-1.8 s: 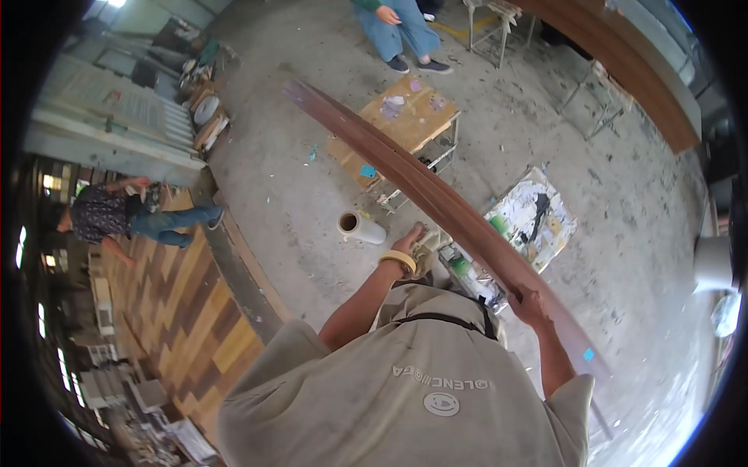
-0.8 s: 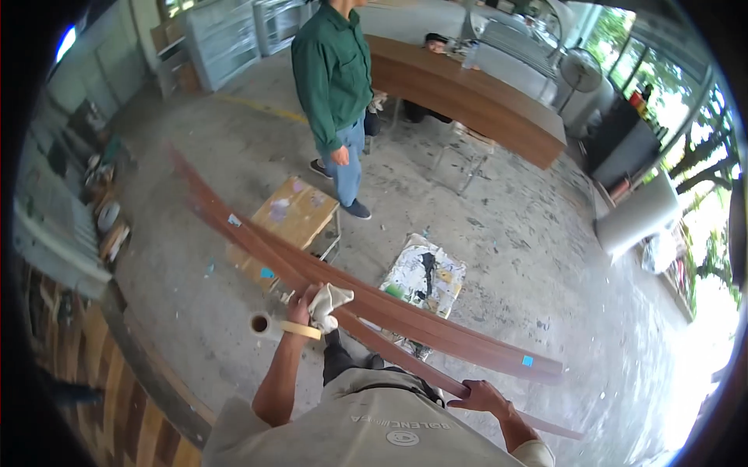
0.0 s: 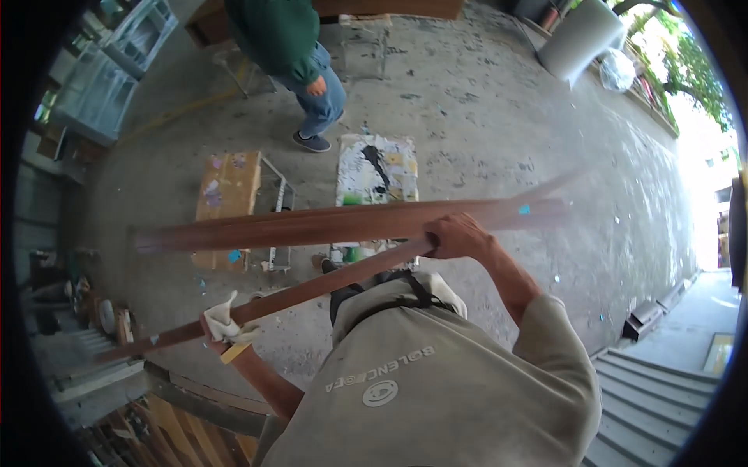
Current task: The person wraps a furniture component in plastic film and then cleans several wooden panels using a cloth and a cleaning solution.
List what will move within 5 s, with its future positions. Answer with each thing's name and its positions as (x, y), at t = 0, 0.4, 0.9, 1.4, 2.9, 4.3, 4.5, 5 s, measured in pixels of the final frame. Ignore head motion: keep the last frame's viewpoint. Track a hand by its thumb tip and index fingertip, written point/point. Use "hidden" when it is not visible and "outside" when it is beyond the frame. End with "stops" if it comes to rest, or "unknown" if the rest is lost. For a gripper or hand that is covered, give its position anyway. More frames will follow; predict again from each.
long narrow brown wooden strip: (333, 280) (348, 296) (317, 304) (227, 302) (141, 320) (141, 320) (138, 323) (142, 318)
off-white cleaning cloth: (227, 322) (221, 342) (167, 331) (193, 299) (183, 308) (182, 315) (183, 315) (184, 308)
small white sticker label: (153, 340) (138, 329) (124, 319) (114, 311) (107, 325) (104, 326) (103, 329) (104, 320)
left hand: (235, 313)/(221, 307) (203, 343)/(209, 326) (188, 323)/(175, 307) (166, 322)/(173, 314) (154, 306)/(163, 302) (151, 310)/(161, 308) (153, 309)/(163, 307) (153, 303)/(165, 302)
right hand: (430, 250)/(433, 238) (418, 273)/(419, 264) (371, 296)/(370, 289) (346, 294)/(345, 271) (101, 328)/(104, 325) (97, 317)/(102, 312) (108, 328)/(112, 332) (109, 321)/(116, 325)

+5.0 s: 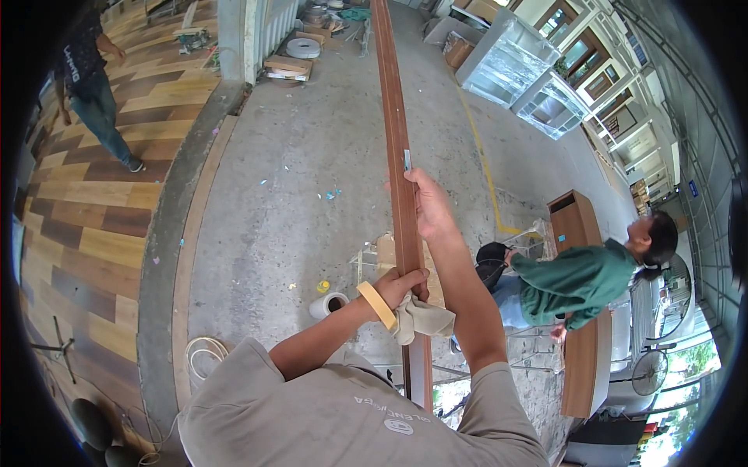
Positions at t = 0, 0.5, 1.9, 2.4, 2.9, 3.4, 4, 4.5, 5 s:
long narrow brown wooden strip: (407, 239) (406, 233) (409, 235) (405, 243) (389, 326) (387, 328) (420, 238) (428, 244) (427, 247)
off-white cleaning cloth: (422, 320) (422, 320) (420, 319) (416, 324) (380, 301) (378, 302) (428, 338) (433, 344) (435, 347)
small white sticker label: (407, 160) (409, 160) (408, 161) (406, 159) (399, 146) (410, 151) (423, 157) (433, 157) (433, 137)
left hand: (425, 270)/(424, 287) (428, 271)/(428, 282) (422, 268)/(423, 291) (424, 273)/(422, 287) (392, 246)/(392, 265) (389, 261)/(386, 265) (437, 285)/(433, 301) (445, 290)/(441, 306) (447, 291)/(444, 307)
right hand: (408, 173)/(392, 173) (427, 164)/(424, 155) (454, 159)/(448, 157) (445, 161)/(435, 159) (416, 179)/(418, 173) (464, 203)/(460, 189) (419, 166)/(401, 167) (433, 164)/(415, 160) (424, 148)/(412, 158)

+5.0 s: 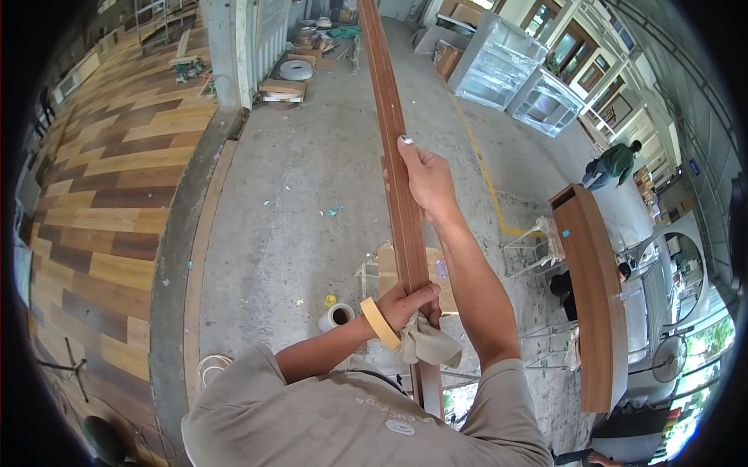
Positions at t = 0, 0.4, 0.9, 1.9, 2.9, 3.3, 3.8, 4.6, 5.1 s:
small white sticker label: (407, 140) (402, 149) (406, 160) (409, 158) (412, 163) (417, 185) (404, 180) (421, 175) (411, 165)
right hand: (399, 151)/(390, 162) (400, 151)/(387, 160) (407, 155)/(389, 159) (410, 158)/(393, 156) (411, 164)/(392, 155) (422, 178)/(408, 150) (411, 180)/(407, 170) (433, 180)/(427, 172) (413, 171)/(406, 174)

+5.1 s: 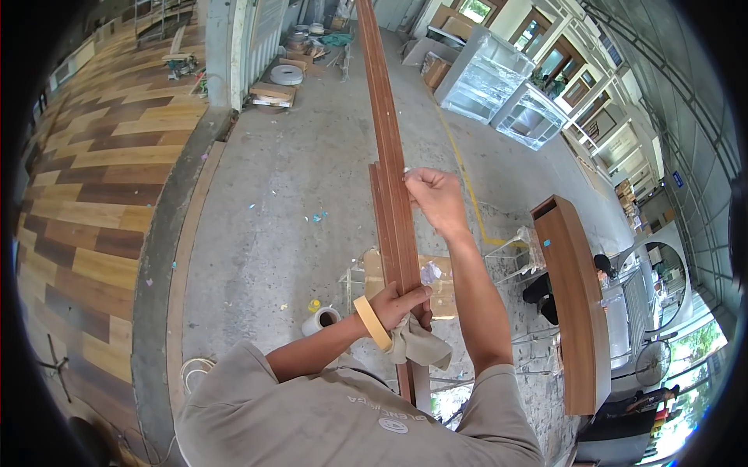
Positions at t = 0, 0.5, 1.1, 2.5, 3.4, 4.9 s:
long narrow brown wooden strip: (404, 248) (404, 244) (406, 243) (397, 264) (395, 384) (407, 347)
off-white cleaning cloth: (418, 346) (417, 346) (418, 346) (408, 342) (367, 273) (359, 352)
left hand: (429, 289)/(425, 306) (428, 290)/(425, 308) (430, 293)/(428, 306) (415, 287)/(415, 303) (385, 255)/(380, 272) (369, 334)/(368, 343)
right hand: (409, 177)/(402, 180) (410, 176)/(402, 179) (419, 166)/(409, 165) (479, 279)/(475, 276) (392, 402)/(401, 397) (378, 356)/(370, 357)

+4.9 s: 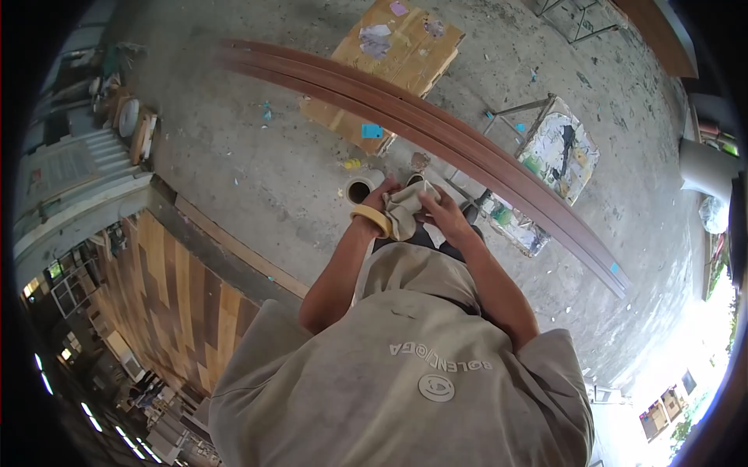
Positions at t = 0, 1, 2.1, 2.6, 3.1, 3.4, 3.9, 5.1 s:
off-white cleaning cloth: (404, 208) (489, 236) (335, 279) (280, 233) (293, 238) (300, 222) (302, 225) (184, 269)
yellow plastic bottle: (351, 165) (351, 165) (351, 165) (351, 165) (351, 165) (351, 165) (366, 158) (228, 295)
left hand: (393, 177)/(403, 186) (463, 244)/(457, 211) (309, 270)/(313, 276) (274, 231)/(272, 219) (290, 232)/(307, 223) (291, 225)/(295, 224) (298, 223)/(299, 222) (193, 282)/(194, 257)
right hand: (422, 195)/(420, 196) (490, 231)/(491, 220) (342, 258)/(338, 246) (281, 223)/(288, 218) (291, 233)/(287, 218) (324, 201)/(324, 190) (353, 159)/(365, 157) (218, 306)/(198, 228)

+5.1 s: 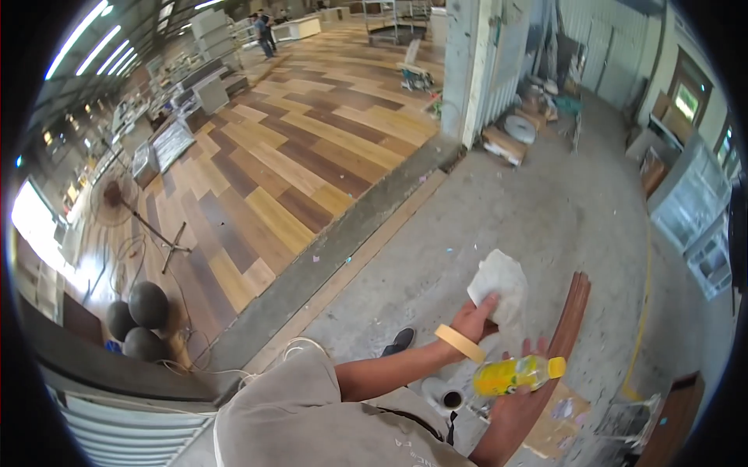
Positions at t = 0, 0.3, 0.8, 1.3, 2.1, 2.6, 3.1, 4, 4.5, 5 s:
off-white cleaning cloth: (499, 284) (518, 329) (495, 354) (499, 384) (470, 379) (466, 371) (462, 367) (466, 366) (471, 369) (470, 371)
yellow plastic bottle: (514, 375) (522, 384) (503, 439) (487, 435) (489, 416) (482, 417) (476, 421) (481, 412) (495, 400) (498, 405)
left hand: (492, 297)/(501, 294) (508, 330)/(520, 324) (476, 336)/(504, 337) (485, 376)/(502, 380) (455, 375)/(473, 373) (449, 366)/(467, 364) (444, 357)/(466, 354) (442, 352)/(466, 349) (452, 358)/(474, 357) (454, 357)/(477, 357)
right hand: (530, 385)/(552, 348) (526, 385)/(552, 362) (538, 440)/(516, 419) (466, 445)/(497, 430) (474, 430)/(499, 413) (471, 425)/(495, 408) (462, 432)/(484, 420) (467, 424)/(494, 401) (481, 412)/(506, 395) (486, 420)/(515, 397)

